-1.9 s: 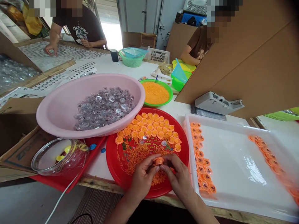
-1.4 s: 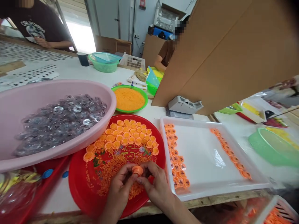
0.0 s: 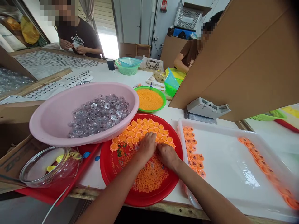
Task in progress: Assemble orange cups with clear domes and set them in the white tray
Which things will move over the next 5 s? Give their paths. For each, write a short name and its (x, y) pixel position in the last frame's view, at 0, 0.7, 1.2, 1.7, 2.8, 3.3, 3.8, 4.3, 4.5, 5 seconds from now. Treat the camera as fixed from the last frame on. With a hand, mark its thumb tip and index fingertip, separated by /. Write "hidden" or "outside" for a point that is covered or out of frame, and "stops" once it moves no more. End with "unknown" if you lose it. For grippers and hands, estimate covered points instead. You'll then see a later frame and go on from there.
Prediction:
orange cup: hidden (158, 142) (152, 164) (154, 164) (158, 168) (156, 167) (194, 150) (207, 155) stops
clear dome: (161, 149) (162, 151) (156, 165) (160, 164) (159, 167) (156, 165) (195, 149) (205, 153) (208, 155) (208, 155)
orange cup: hidden hidden hidden hidden hidden hidden hidden (150, 145) (146, 167) (138, 168)
left hand: (154, 142)/(157, 139) (156, 144)/(159, 140) (151, 168)/(156, 159) (155, 168)/(156, 160) (159, 174)/(161, 165) (156, 171)/(156, 164) (161, 150)/(162, 146) (150, 147)/(152, 146) (147, 167)/(146, 165) (142, 173)/(141, 164)
right hand: (161, 152)/(158, 152) (165, 156)/(165, 157) (155, 168)/(158, 169) (161, 165)/(163, 165) (159, 167)/(164, 167) (157, 169)/(158, 167) (197, 149)/(196, 149) (199, 145)/(199, 142) (163, 154)/(157, 153) (152, 166)/(148, 172)

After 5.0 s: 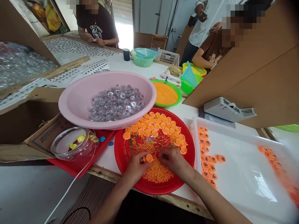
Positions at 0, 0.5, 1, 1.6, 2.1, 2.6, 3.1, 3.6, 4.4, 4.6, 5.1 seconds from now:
orange cup: (149, 158) (149, 156) (150, 155) (156, 156) (159, 158) (160, 156) (164, 158) (165, 156) (167, 158) (165, 157) (170, 159)
clear dome: hidden hidden (161, 163) (168, 158) (169, 159) (163, 160) (165, 158) (166, 155) (167, 157) (165, 156) (171, 156)
left hand: (153, 164)/(152, 155) (154, 160)/(152, 154) (154, 158)/(153, 152) (159, 158)/(158, 154) (160, 156)/(159, 154) (162, 155)/(161, 152) (164, 156)/(165, 153) (168, 160)/(167, 160) (170, 162)/(169, 161) (168, 160)/(167, 156) (168, 162)/(169, 155)
right hand: (162, 159)/(159, 163) (164, 159)/(165, 161) (162, 167)/(160, 158) (170, 158)/(168, 154) (169, 157)/(170, 157) (165, 161)/(165, 161) (166, 160)/(168, 160) (168, 160)/(167, 161) (170, 160)/(169, 161) (168, 159)/(168, 155) (170, 164)/(171, 157)

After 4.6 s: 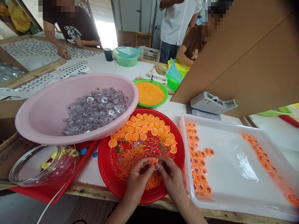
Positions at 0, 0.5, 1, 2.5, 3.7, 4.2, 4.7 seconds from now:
orange cup: (154, 162) (158, 164) (158, 167) (157, 169) (205, 130) (202, 135) (202, 135)
clear dome: (154, 161) (158, 161) (158, 164) (157, 166) (207, 130) (203, 135) (203, 135)
orange cup: hidden hidden hidden hidden (146, 135) (144, 137) (138, 150)
left hand: (156, 166)/(155, 161) (155, 168)/(156, 160) (156, 170)/(158, 163) (154, 166)/(154, 165) (174, 153)/(171, 145) (142, 140)/(144, 136) (137, 150)/(140, 148)
right hand: (157, 164)/(157, 159) (158, 170)/(158, 162) (159, 172)/(161, 164) (160, 173)/(162, 174) (205, 131)/(206, 132) (176, 135)/(173, 137) (156, 162)/(150, 164)

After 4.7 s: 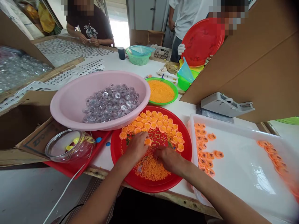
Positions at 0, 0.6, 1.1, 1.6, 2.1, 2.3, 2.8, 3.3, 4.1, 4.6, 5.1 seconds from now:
orange cup: (148, 142) (144, 149) (159, 152) (161, 154) (161, 153) (163, 152) (162, 153) (167, 154) (197, 149) (212, 146) (212, 146)
clear dome: hidden hidden (164, 152) (162, 154) (162, 152) (162, 151) (162, 152) (167, 153) (197, 148) (213, 146) (213, 146)
orange cup: hidden hidden hidden hidden hidden hidden hidden hidden (144, 131) (143, 134) (138, 145)
left hand: (145, 143)/(149, 141) (147, 152)/(146, 144) (162, 156)/(161, 149) (161, 155)/(162, 150) (163, 157)/(161, 151) (162, 157)/(162, 152) (163, 157)/(162, 151) (165, 157)/(165, 150) (143, 132)/(145, 129) (142, 135)/(143, 138) (138, 148)/(142, 142)
right hand: (163, 156)/(157, 157) (159, 159)/(154, 162) (164, 153)/(165, 154) (163, 154)/(165, 157) (164, 155)/(164, 156) (164, 157)/(165, 158) (165, 159)/(166, 160) (166, 159)/(165, 155) (194, 138)/(190, 136) (151, 143)/(149, 144) (147, 156)/(141, 158)

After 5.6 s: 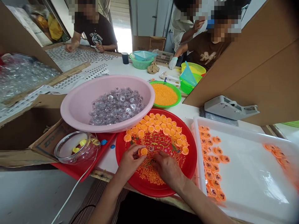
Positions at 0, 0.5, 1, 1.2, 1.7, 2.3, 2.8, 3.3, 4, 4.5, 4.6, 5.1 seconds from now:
orange cup: (143, 152) (148, 155) (150, 157) (150, 157) (150, 158) (149, 153) (161, 161) (163, 161) (163, 162) (165, 161) (165, 162) (174, 169)
clear dome: hidden hidden hidden hidden hidden (162, 162) (164, 161) (163, 160) (163, 160) (165, 160) (165, 159) (171, 168)
left hand: (145, 154)/(146, 147) (151, 158)/(152, 150) (153, 158)/(153, 151) (153, 160)/(152, 151) (154, 163)/(152, 155) (149, 155)/(150, 148) (164, 164)/(164, 156) (167, 165)/(168, 157) (165, 166)/(165, 155) (163, 165)/(165, 157) (163, 165)/(164, 156) (167, 171)/(177, 162)
right hand: (157, 163)/(153, 161) (164, 157)/(156, 153) (161, 166)/(155, 167) (160, 164)/(154, 163) (164, 160)/(158, 160) (162, 160)/(163, 158) (165, 163)/(167, 163) (165, 162)/(166, 162) (165, 163)/(167, 162) (167, 164)/(167, 160) (167, 165)/(167, 159) (175, 172)/(175, 164)

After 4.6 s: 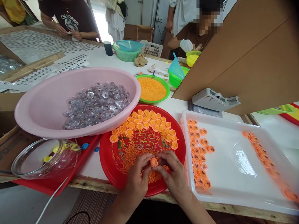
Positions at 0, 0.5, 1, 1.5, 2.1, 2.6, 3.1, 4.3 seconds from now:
orange cup: (154, 162) (163, 170) (161, 164) (162, 168) (166, 171) (167, 171) (167, 168) (205, 123)
clear dome: (154, 159) (160, 169) (159, 162) (159, 167) (162, 171) (163, 170) (166, 165) hidden
left hand: (151, 165)/(152, 155) (155, 172)/(165, 162) (158, 165)/(159, 166) (162, 173)/(162, 159) (165, 178)/(165, 164) (163, 177)/(166, 164) (170, 178)/(169, 162) (159, 162)/(161, 161)
right hand: (156, 165)/(155, 159) (163, 172)/(164, 164) (165, 167)/(165, 162) (164, 174)/(165, 166) (169, 178)/(168, 167) (170, 177)/(170, 165) (172, 172)/(169, 168) (201, 120)/(202, 123)

